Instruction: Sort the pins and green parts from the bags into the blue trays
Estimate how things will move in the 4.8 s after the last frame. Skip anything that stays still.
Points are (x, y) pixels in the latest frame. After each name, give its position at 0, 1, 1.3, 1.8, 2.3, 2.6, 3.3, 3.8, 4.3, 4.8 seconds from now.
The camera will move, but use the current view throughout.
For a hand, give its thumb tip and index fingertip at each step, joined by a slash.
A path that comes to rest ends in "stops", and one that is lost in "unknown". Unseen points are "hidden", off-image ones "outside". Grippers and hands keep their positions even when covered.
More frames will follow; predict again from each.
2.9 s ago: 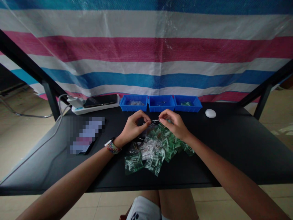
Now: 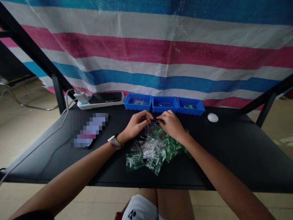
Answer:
thin metal pin: (156, 120) (156, 119) (157, 118) (156, 120) (156, 120) (156, 118) (173, 99) hidden hidden hidden
thin metal pin: hidden hidden hidden hidden hidden hidden hidden (164, 118) (165, 119) (158, 121)
left hand: (151, 121)/(153, 121) (153, 118)/(151, 123) (155, 120)/(152, 121) (151, 114)/(151, 116) (154, 118)/(150, 124) (154, 119)/(150, 121) (151, 120)/(150, 117) (151, 119)/(151, 117) (152, 121)/(152, 119) (153, 119)/(151, 123)
right hand: (159, 121)/(155, 121) (158, 119)/(161, 119) (162, 115)/(162, 122) (161, 120)/(164, 124) (159, 122)/(162, 124) (160, 118)/(161, 123) (175, 102)/(175, 103) (170, 117)/(166, 118) (170, 120)/(169, 120) (164, 122)/(164, 123)

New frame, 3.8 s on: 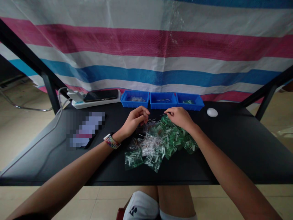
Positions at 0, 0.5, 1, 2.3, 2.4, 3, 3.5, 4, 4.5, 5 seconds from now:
thin metal pin: (163, 114) (164, 116) (156, 118) (154, 116) (154, 117) (154, 117) (159, 112) hidden hidden hidden
left hand: (149, 116)/(149, 114) (150, 118)/(150, 116) (151, 116)/(149, 120) (151, 115)/(148, 122) (152, 116)/(148, 122) (153, 117)/(149, 119) (151, 118)/(149, 119) (150, 118)/(148, 118) (145, 113)/(143, 114) (146, 114)/(144, 115)
right hand: (168, 114)/(164, 114) (169, 116)/(168, 117) (163, 119)/(162, 120) (159, 118)/(159, 117) (159, 118)/(159, 117) (158, 117)/(160, 117) (162, 112)/(165, 112) (173, 104)/(171, 105) (141, 141)/(140, 143) (141, 136)/(140, 138)

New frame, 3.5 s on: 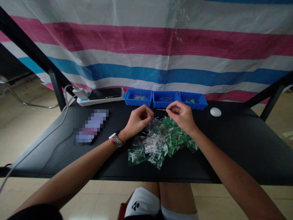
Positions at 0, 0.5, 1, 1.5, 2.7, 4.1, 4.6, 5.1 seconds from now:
thin metal pin: hidden hidden hidden hidden (158, 115) (158, 113) (158, 114) (165, 104)
left hand: (155, 116)/(152, 117) (153, 116)/(151, 116) (148, 111)/(146, 112) (149, 112)/(147, 113) (156, 116)/(154, 121) (155, 114)/(152, 118) (156, 114)/(151, 117) (148, 110)/(147, 107)
right hand: (166, 110)/(168, 111) (176, 103)/(174, 104) (144, 139)/(143, 140) (143, 134)/(143, 136) (161, 116)/(162, 114) (161, 113)/(162, 113) (163, 111)/(164, 116) (170, 103)/(171, 105)

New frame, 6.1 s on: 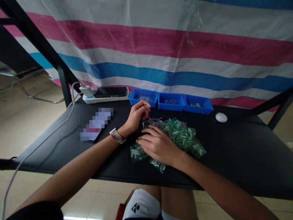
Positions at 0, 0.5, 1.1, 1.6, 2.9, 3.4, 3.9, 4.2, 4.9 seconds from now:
small clear bag of parts: hidden (160, 113) (161, 114) (162, 115) (159, 117) (161, 115) (161, 114) (151, 102) (146, 98)
left hand: (149, 109)/(149, 107) (159, 115)/(155, 119) (163, 120)/(158, 122) (164, 118)/(157, 122) (159, 114)/(158, 122) (158, 113)/(157, 118) (159, 115)/(156, 113) (148, 104)/(145, 101) (140, 101)/(139, 100)
right hand: (141, 146)/(134, 144) (164, 113)/(162, 111) (162, 116)/(163, 111) (164, 115)/(163, 112) (165, 120)/(159, 120) (164, 115)/(165, 111) (164, 116)/(165, 115) (165, 122)/(164, 121) (165, 133)/(166, 133)

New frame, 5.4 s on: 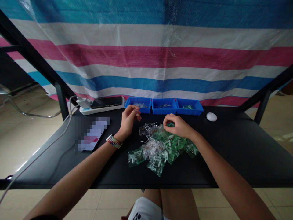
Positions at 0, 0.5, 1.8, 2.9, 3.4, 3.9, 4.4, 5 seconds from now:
small clear bag of parts: (161, 128) (158, 117) (158, 122) (156, 120) (139, 105) stops
small clear bag of parts: hidden hidden hidden hidden hidden (155, 129) (158, 121) (156, 120)
left hand: (139, 111)/(138, 110) (157, 122)/(155, 124) (155, 120)/(152, 126) (154, 120)/(152, 125) (140, 107)/(141, 108) (145, 114)/(146, 113) (152, 118)/(153, 124) (156, 125)/(152, 128)
right hand: (165, 127)/(166, 129) (160, 120)/(163, 115) (162, 119)/(160, 114) (162, 123)/(155, 114) (154, 136)/(150, 128) (159, 132)/(153, 129) (161, 120)/(162, 119) (156, 124)/(157, 123)

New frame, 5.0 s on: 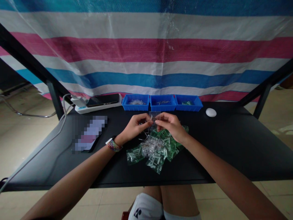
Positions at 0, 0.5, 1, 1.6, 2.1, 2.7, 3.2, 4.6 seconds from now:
left hand: (154, 122)/(150, 126) (155, 123)/(151, 126) (149, 114)/(149, 131) (152, 116)/(151, 121) (151, 115)/(149, 126) (152, 116)/(150, 121) (149, 113)/(148, 129) (143, 111)/(148, 114)
right hand: (154, 122)/(155, 120) (154, 121)/(158, 123) (156, 121)/(155, 122) (161, 115)/(160, 108) (157, 118)/(158, 118) (159, 118)/(158, 110) (158, 119)/(156, 120) (160, 124)/(162, 124)

